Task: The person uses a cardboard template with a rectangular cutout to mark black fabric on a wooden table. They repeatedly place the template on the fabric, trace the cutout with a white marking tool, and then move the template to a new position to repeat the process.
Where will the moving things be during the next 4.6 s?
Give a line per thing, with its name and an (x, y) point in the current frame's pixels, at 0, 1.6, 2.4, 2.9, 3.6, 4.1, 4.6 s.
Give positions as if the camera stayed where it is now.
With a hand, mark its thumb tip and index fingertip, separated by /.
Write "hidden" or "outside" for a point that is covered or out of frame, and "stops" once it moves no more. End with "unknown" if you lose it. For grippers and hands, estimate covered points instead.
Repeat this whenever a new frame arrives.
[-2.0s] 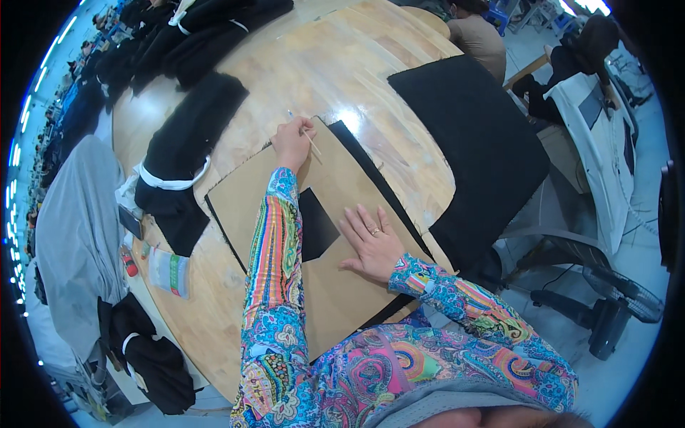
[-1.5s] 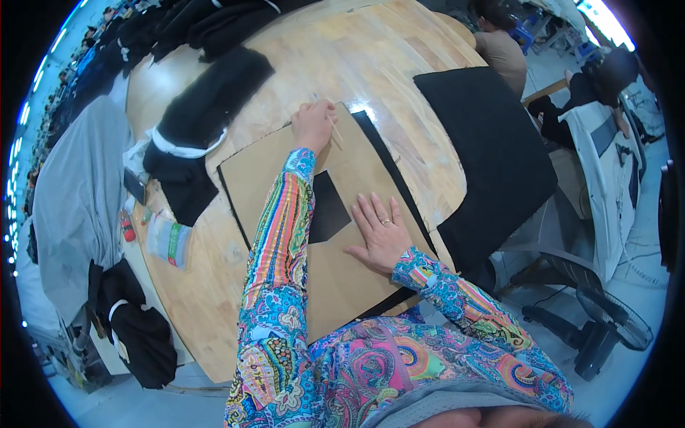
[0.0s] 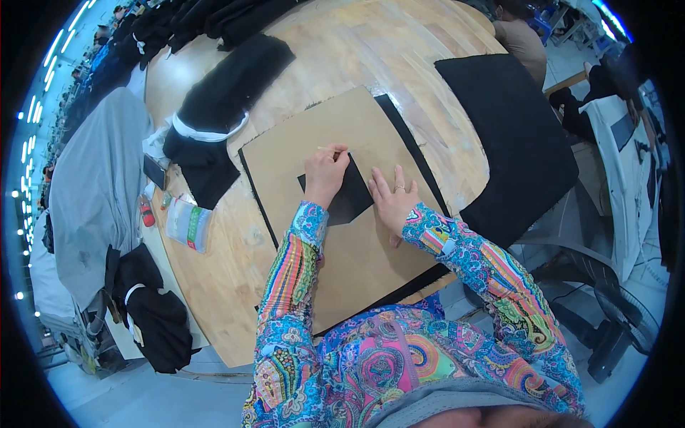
white marking pen: (332, 150) (281, 177) (281, 179) (287, 202) (301, 227) (306, 225) (324, 224)
left hand: (344, 151)/(341, 148) (293, 175)/(292, 174) (293, 177)/(291, 175) (302, 196)/(300, 194) (313, 225)/(311, 222) (324, 222)/(323, 220) (341, 221)/(341, 221)

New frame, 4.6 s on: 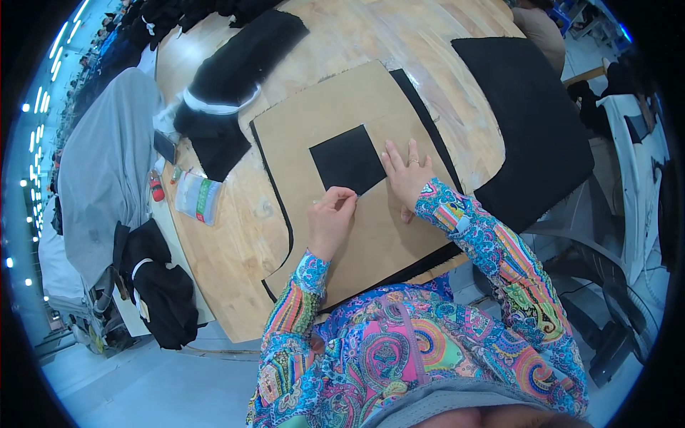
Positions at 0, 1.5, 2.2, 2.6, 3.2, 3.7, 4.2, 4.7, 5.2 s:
white marking pen: (334, 198) (364, 186) (357, 191) (342, 203) (336, 156) (344, 137) (345, 136) (347, 135) (356, 147)
left hand: (352, 196)/(351, 195) (377, 184)/(377, 178) (370, 191)/(370, 185) (354, 202)/(355, 197) (349, 151)/(349, 148) (355, 130)/(353, 128) (354, 129)/(353, 128) (356, 128)/(353, 127) (366, 144)/(365, 140)

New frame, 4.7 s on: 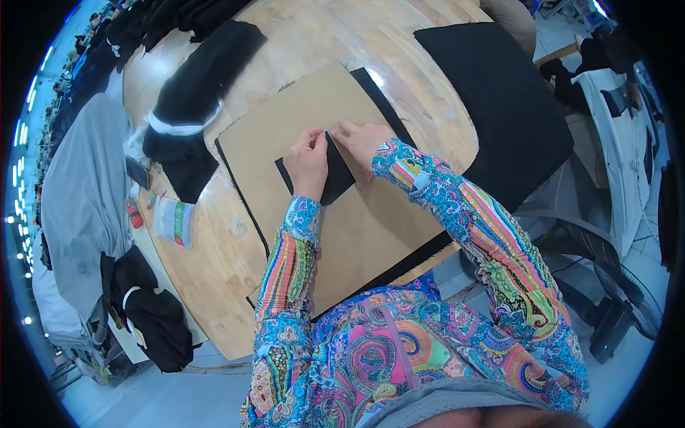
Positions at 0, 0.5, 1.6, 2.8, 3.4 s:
brown cardboard template with cutout: (325, 185) (325, 185) (325, 185) (341, 193) (325, 188)
white marking pen: (312, 142) (322, 154) (266, 256) (273, 264) (268, 259)
left hand: (320, 134)/(318, 133) (332, 149)/(331, 145) (268, 240)/(265, 231) (278, 236)/(271, 241) (270, 241)/(266, 246)
right hand: (372, 176)/(336, 133) (372, 175)/(337, 134) (388, 159)/(402, 117) (444, 160)/(439, 141) (409, 154)/(405, 134)

